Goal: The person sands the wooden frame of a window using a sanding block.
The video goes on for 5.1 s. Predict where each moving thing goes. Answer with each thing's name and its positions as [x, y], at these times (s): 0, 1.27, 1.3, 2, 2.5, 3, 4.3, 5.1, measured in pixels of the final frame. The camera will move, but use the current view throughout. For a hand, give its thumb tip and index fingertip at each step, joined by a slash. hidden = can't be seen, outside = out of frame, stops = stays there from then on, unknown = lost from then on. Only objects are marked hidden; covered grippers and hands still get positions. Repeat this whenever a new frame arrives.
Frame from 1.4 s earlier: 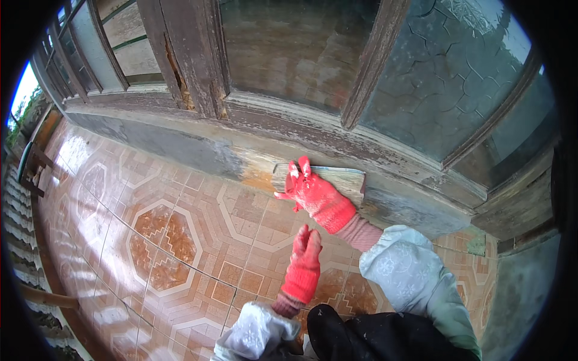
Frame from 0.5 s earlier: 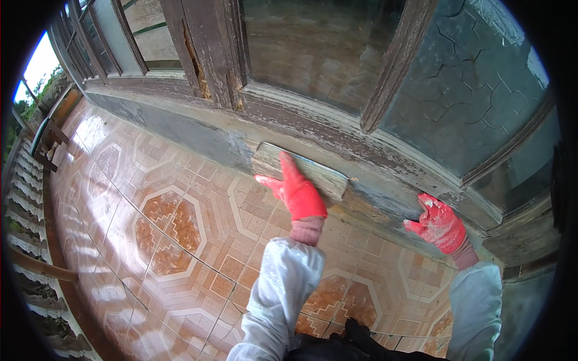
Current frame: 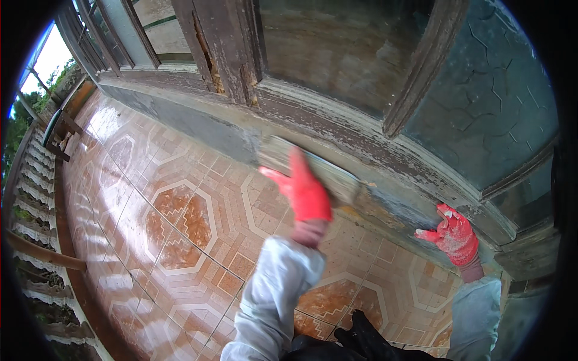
wooden sanding block: [310, 171] [324, 175] [348, 185] [286, 165] [292, 178] [310, 177] [297, 151] [292, 155]
left hand: [302, 153]/[268, 166] [304, 154]/[278, 163] [329, 163]/[289, 169] [282, 144]/[255, 159] [286, 161]/[269, 178] [299, 162]/[268, 175] [303, 136]/[253, 147] [283, 140]/[244, 154]
right hand: [425, 240]/[435, 213] [424, 240]/[433, 222] [424, 239]/[433, 222] [423, 236]/[435, 223] [424, 235]/[432, 227] [424, 238]/[440, 227] [427, 237]/[443, 232] [425, 240]/[444, 228]

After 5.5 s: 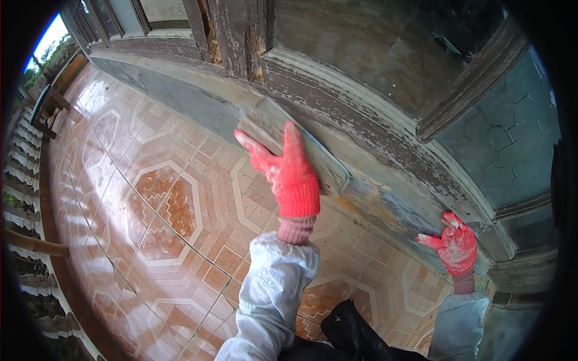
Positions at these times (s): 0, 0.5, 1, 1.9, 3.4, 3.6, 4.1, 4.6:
wooden sanding block: [294, 147] [325, 179] [323, 173] [343, 175] [316, 164] [298, 154] [314, 157] [325, 166]
left hand: [281, 127]/[235, 138] [325, 160]/[274, 165] [333, 157]/[273, 159] [340, 151]/[276, 159] [321, 148]/[267, 152] [292, 137]/[256, 149] [326, 141]/[265, 151] [340, 158]/[280, 163]

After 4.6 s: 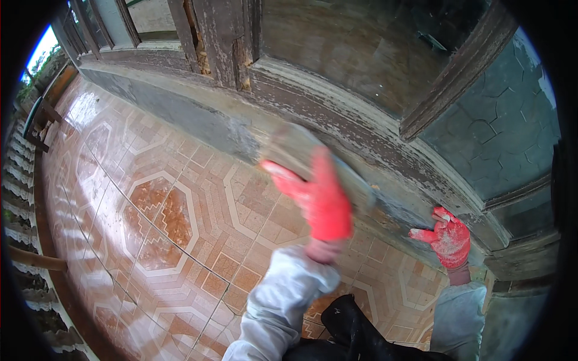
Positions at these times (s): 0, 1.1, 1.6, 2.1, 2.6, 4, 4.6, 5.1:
wooden sanding block: [317, 170] [328, 178] [329, 171] [309, 170] [334, 197] [358, 212] [344, 203] [432, 246]
left hand: [331, 162]/[274, 168] [316, 150]/[258, 161] [348, 152]/[272, 152] [296, 144]/[244, 154] [324, 177]/[277, 181] [356, 203]/[317, 200] [329, 195]/[299, 189] [377, 230]/[352, 192]
right hand: [414, 240]/[432, 231] [415, 238]/[433, 231] [416, 238]/[433, 226] [415, 240]/[435, 228] [415, 239]/[435, 226] [353, 248]/[360, 222] [331, 214]/[341, 194] [420, 235]/[430, 245]

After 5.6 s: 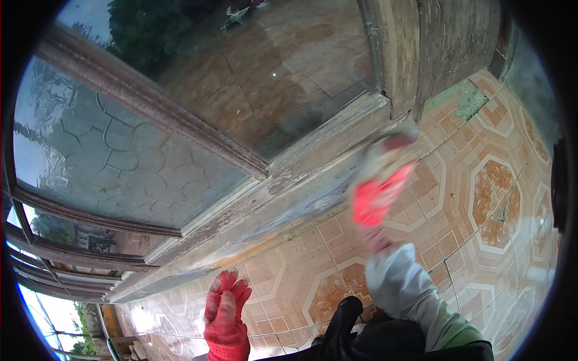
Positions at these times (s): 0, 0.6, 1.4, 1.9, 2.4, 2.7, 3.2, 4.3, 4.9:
wooden sanding block: [383, 170] [321, 204] [385, 176] [369, 190] [387, 181] [409, 163] [411, 156] [361, 181] [340, 195]
left hand: [226, 295]/[225, 274] [232, 287]/[231, 268] [212, 334]/[230, 314] [195, 356]/[212, 336] [205, 358]/[222, 339] [217, 347]/[232, 331] [205, 354]/[219, 336] [173, 356]/[182, 338] [257, 346]/[266, 339]
right hand: [363, 178]/[391, 170] [353, 180]/[363, 167] [383, 162]/[414, 156] [366, 187]/[395, 180] [410, 197]/[407, 169] [409, 153]/[440, 153] [417, 159]/[426, 143] [339, 195]/[349, 169] [329, 213]/[324, 198]

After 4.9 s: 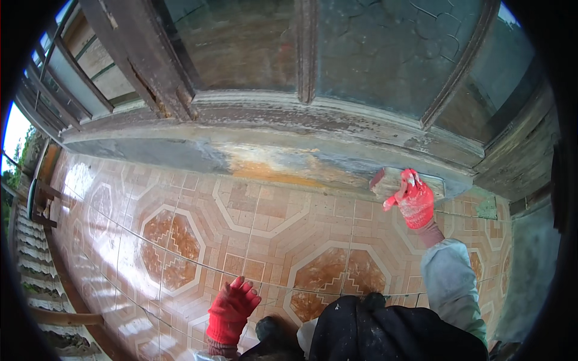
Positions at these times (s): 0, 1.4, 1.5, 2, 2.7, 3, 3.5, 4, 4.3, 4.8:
wooden sanding block: [407, 186] [409, 168] [395, 174] [386, 171] [438, 200] [418, 196] [427, 196] [424, 204] [390, 193] [389, 191]
left hand: [224, 284]/[240, 280] [190, 206]/[208, 207] [194, 201]/[211, 202] [197, 209]/[212, 213] [333, 176]/[355, 166] [323, 173]/[334, 159] [330, 169]/[343, 156] [329, 173]/[340, 157] stops
right hand: [385, 194]/[397, 179] [429, 175]/[429, 156] [404, 174]/[414, 154] [417, 181]/[420, 171] [431, 192]/[448, 204] [424, 194]/[435, 205] [438, 194]/[444, 204] [429, 194]/[429, 198] [413, 194]/[416, 203] [411, 199]/[420, 207]

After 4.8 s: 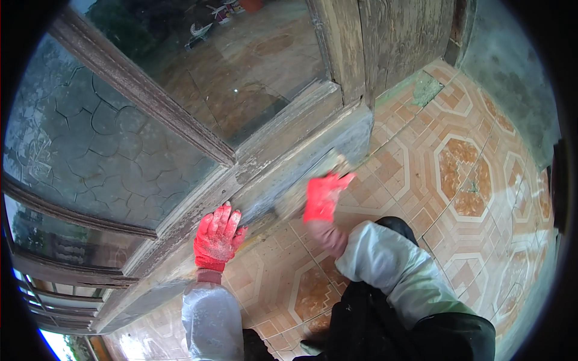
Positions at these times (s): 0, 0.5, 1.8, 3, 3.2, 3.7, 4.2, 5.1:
wooden sanding block: [312, 185] [323, 174] [374, 149] [376, 129] [376, 142] [369, 144] [362, 127] [352, 152]
left hand: [243, 230]/[235, 214] [241, 228]/[235, 213] [245, 224]/[239, 209] [247, 224]/[242, 208] [247, 222]/[242, 207] [246, 225]/[241, 209] [245, 227]/[240, 209] [248, 224]/[243, 205]
right hand: [339, 171]/[354, 167] [344, 163]/[360, 156] [388, 125]/[397, 121] [389, 117]/[398, 106] [387, 122]/[400, 112] [383, 123]/[390, 118] [378, 119]/[391, 107] [348, 141]/[371, 130]

